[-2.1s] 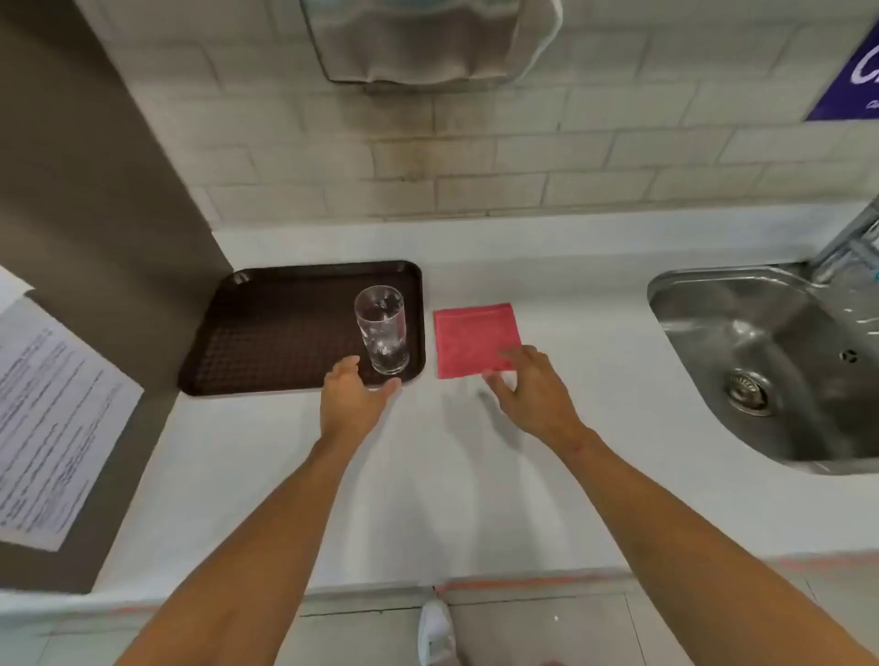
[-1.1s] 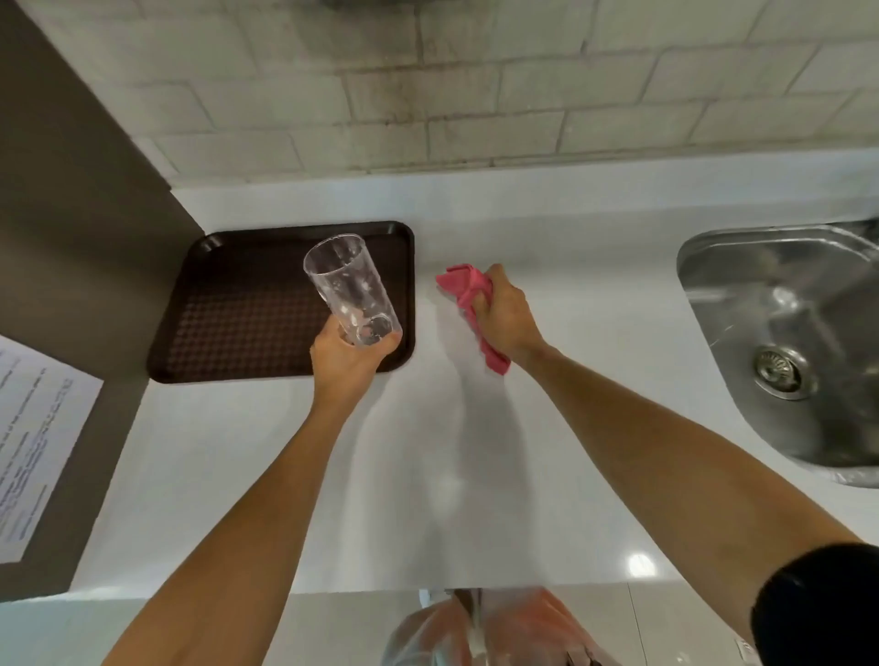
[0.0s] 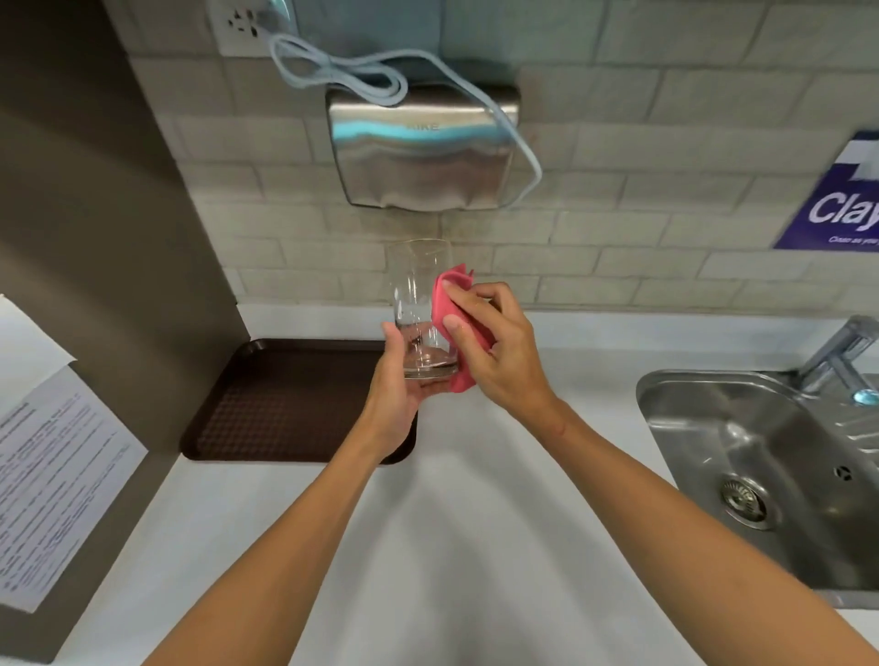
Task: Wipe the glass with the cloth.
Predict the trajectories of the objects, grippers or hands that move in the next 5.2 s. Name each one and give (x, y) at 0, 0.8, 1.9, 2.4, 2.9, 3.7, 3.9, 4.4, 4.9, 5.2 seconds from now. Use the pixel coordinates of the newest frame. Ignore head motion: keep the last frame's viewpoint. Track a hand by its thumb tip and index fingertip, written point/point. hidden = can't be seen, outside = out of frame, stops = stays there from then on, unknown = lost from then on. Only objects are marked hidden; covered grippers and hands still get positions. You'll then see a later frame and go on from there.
clear drinking glass: (422, 310) (423, 306) (415, 297) (411, 294) (418, 291) (414, 275) (418, 292) (415, 291) (415, 291) (412, 273)
pink cloth: (456, 319) (432, 302) (432, 242) (427, 244) (432, 246) (415, 301) (427, 263) (420, 252) (424, 269) (401, 308)
left hand: (399, 317)/(443, 327) (383, 309)/(437, 314) (388, 297)/(434, 316) (373, 299)/(432, 309) (400, 294)/(439, 313) (448, 330)/(410, 308) (449, 341)/(407, 313) (444, 339)/(402, 312) (448, 338)/(406, 311) (436, 325)/(405, 305)
right hand: (453, 315)/(453, 281) (428, 317)/(418, 289) (434, 254)/(424, 226) (427, 261)/(420, 233) (435, 260)/(428, 233) (424, 321)/(408, 302) (429, 277)/(418, 258) (422, 263)/(412, 244) (429, 281)/(415, 266) (404, 322)/(392, 306)

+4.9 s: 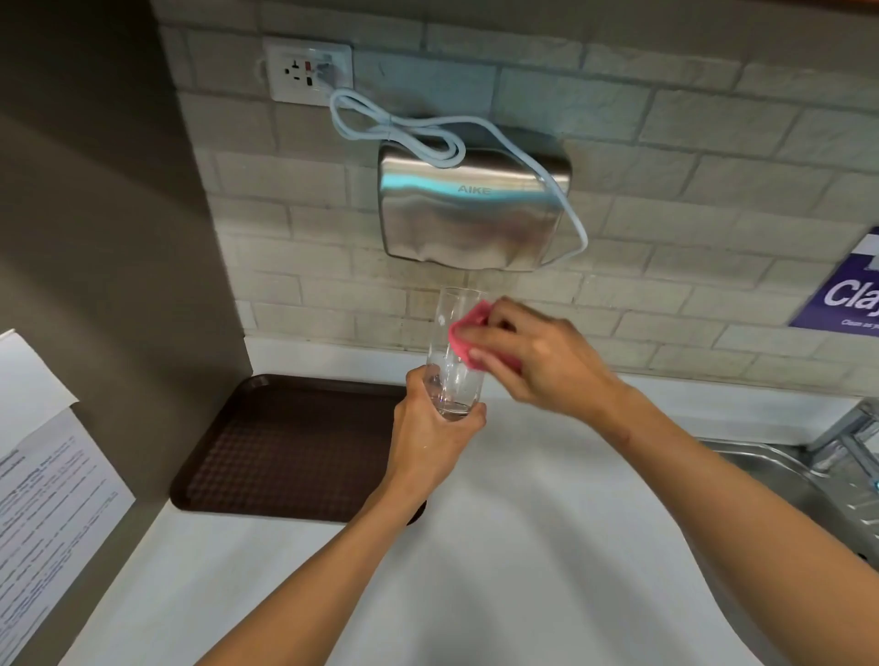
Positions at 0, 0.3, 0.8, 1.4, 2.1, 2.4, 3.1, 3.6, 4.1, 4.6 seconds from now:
clear drinking glass: (455, 353) (453, 335) (450, 332) (446, 346) (449, 341) (449, 321) (449, 314) (457, 324) stops
pink cloth: (470, 334) (442, 372) (429, 367) (455, 365) (465, 303) (488, 347) (486, 337) (486, 266) (492, 314) (495, 318)
left hand: (484, 404)/(439, 370) (475, 391)/(437, 363) (464, 386)/(450, 367) (469, 397)/(431, 371) (485, 392)/(457, 368) (488, 374)/(457, 341) (488, 368)/(463, 333) (505, 380)/(487, 342) (499, 371)/(480, 347) (502, 383)/(484, 349)
right hand: (477, 348)/(462, 330) (448, 389)/(433, 370) (438, 395)/(423, 373) (464, 389)/(455, 369) (463, 346)/(455, 304) (490, 335)/(484, 295) (482, 336)/(493, 280) (467, 298)/(482, 238) (503, 325)/(495, 263) (472, 320)/(498, 267)

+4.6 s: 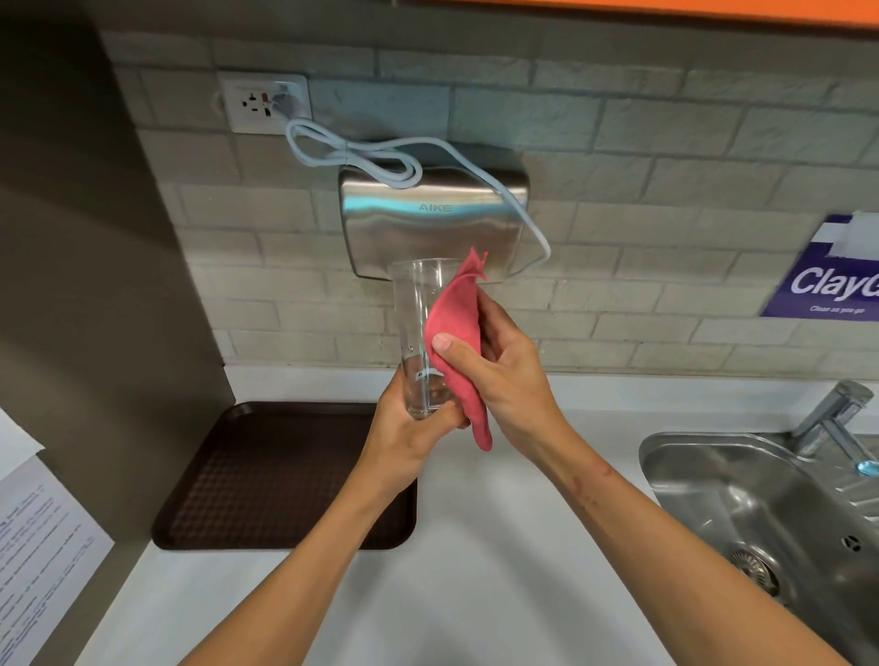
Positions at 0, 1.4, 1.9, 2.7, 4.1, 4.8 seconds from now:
clear drinking glass: (426, 338) (445, 349) (456, 352) (471, 351) (437, 339) (437, 340)
pink cloth: (459, 334) (483, 348) (480, 355) (504, 271) (459, 348) (474, 357)
left hand: (470, 398)/(454, 364) (480, 415)/(476, 399) (476, 414)/(485, 397) (499, 426)/(479, 390) (405, 365)/(459, 363) (414, 369)/(465, 373)
right hand: (435, 338)/(460, 283) (439, 330)/(466, 296) (499, 279)/(436, 343) (504, 234)/(497, 236) (430, 366)/(472, 289) (426, 372)/(434, 336)

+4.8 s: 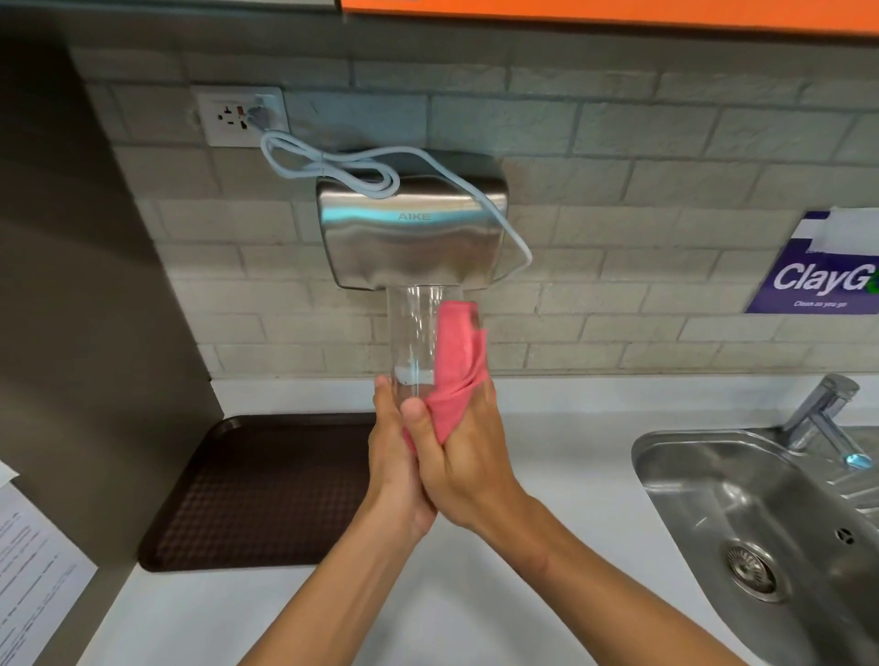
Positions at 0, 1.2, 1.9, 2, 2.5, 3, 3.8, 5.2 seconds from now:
clear drinking glass: (419, 350) (427, 343) (449, 349) (451, 349) (431, 334) (436, 347) (421, 345) (456, 368)
pink cloth: (455, 367) (468, 378) (479, 346) (483, 343) (476, 347) (490, 309) (472, 363) (490, 311)
left hand: (396, 380)/(448, 382) (376, 360)/(418, 366) (436, 349)/(483, 396) (432, 353)/(477, 397) (386, 353)/(427, 357) (397, 349)/(450, 350) (377, 349)/(438, 351) (408, 357)/(464, 391)
right hand: (404, 385)/(415, 347) (427, 387)/(407, 404) (434, 330)/(445, 350) (430, 325)/(444, 358) (445, 330)/(433, 378) (463, 286)/(462, 360) (446, 346)/(425, 396) (438, 297)/(471, 289)

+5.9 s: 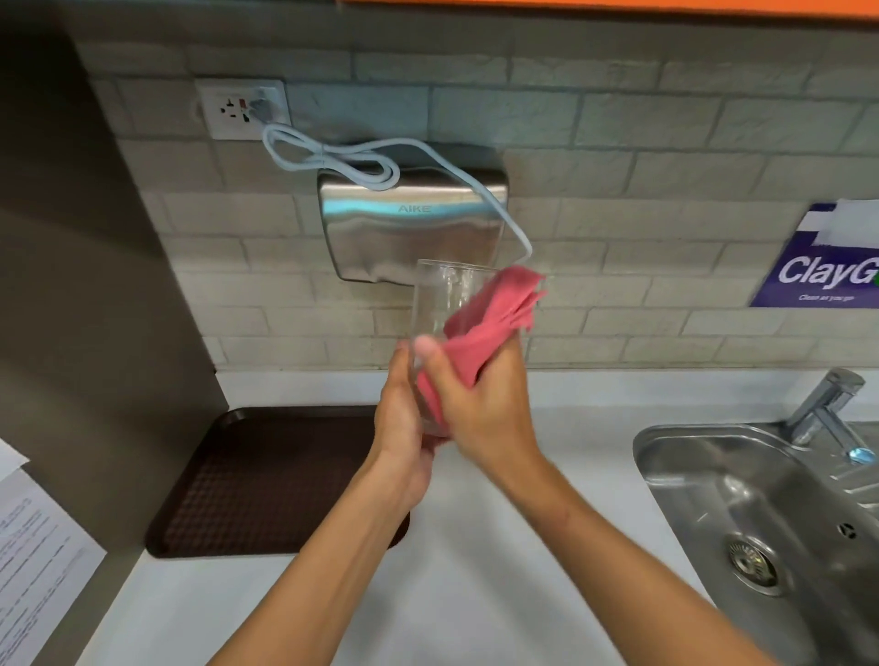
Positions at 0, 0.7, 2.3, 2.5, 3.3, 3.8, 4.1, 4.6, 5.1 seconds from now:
clear drinking glass: (444, 336) (444, 354) (429, 366) (435, 364) (437, 395) (441, 379) (454, 379) (422, 335) (436, 340)
pink cloth: (481, 334) (480, 335) (424, 356) (439, 317) (424, 346) (447, 341) (467, 335) (449, 386) (471, 359)
left hand: (402, 344)/(455, 353) (410, 330)/(436, 340) (397, 351)/(453, 363) (396, 346)/(453, 357) (415, 352)/(454, 355) (407, 360)/(465, 378) (421, 358)/(465, 380) (388, 332)/(452, 351) (400, 329)/(463, 356)
right hand: (422, 338)/(443, 328) (465, 291)/(454, 332) (432, 366)/(407, 334) (448, 325)/(442, 281) (419, 350)/(431, 298) (446, 304)/(445, 322) (442, 322)/(467, 315) (438, 403)/(449, 346) (453, 350)/(430, 357)

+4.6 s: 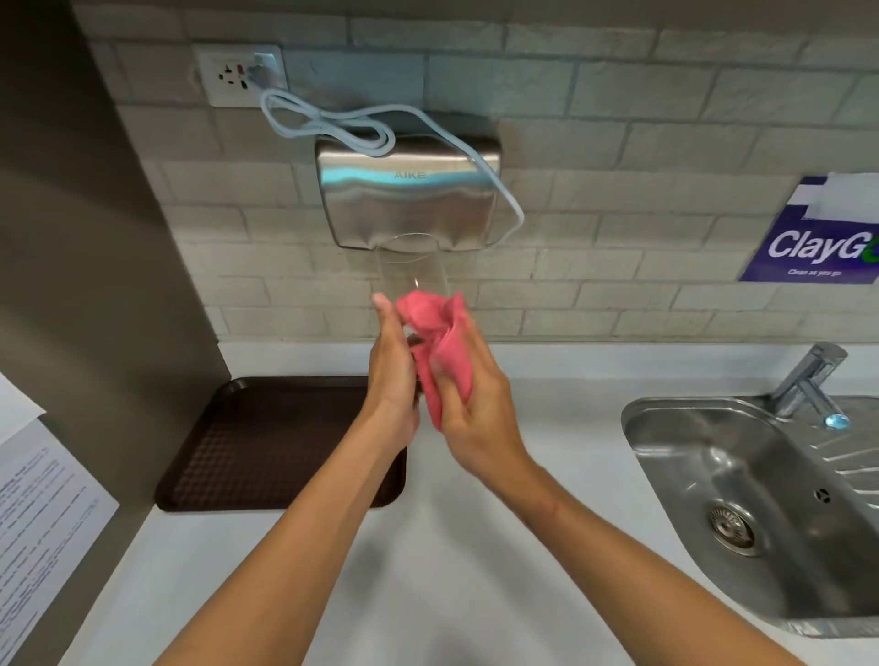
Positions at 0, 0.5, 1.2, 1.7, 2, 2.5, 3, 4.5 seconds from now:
clear drinking glass: (415, 295) (429, 300) (426, 299) (450, 334) (433, 295) (446, 318) (463, 374) (412, 305)
pink cloth: (439, 341) (461, 315) (438, 325) (472, 272) (463, 311) (470, 298) (436, 276) (441, 354)
left hand: (382, 289)/(444, 312) (394, 288)/(455, 317) (387, 300)/(447, 320) (411, 296)/(440, 301) (403, 273)/(443, 282) (421, 288)/(456, 290) (438, 325)/(469, 344) (385, 298)/(432, 296)
right hand: (429, 356)/(440, 304) (443, 305)/(422, 315) (410, 322)/(445, 294) (441, 253)/(474, 250) (467, 284)/(438, 318) (486, 249)/(437, 292) (425, 263)/(436, 280) (431, 331)/(406, 348)

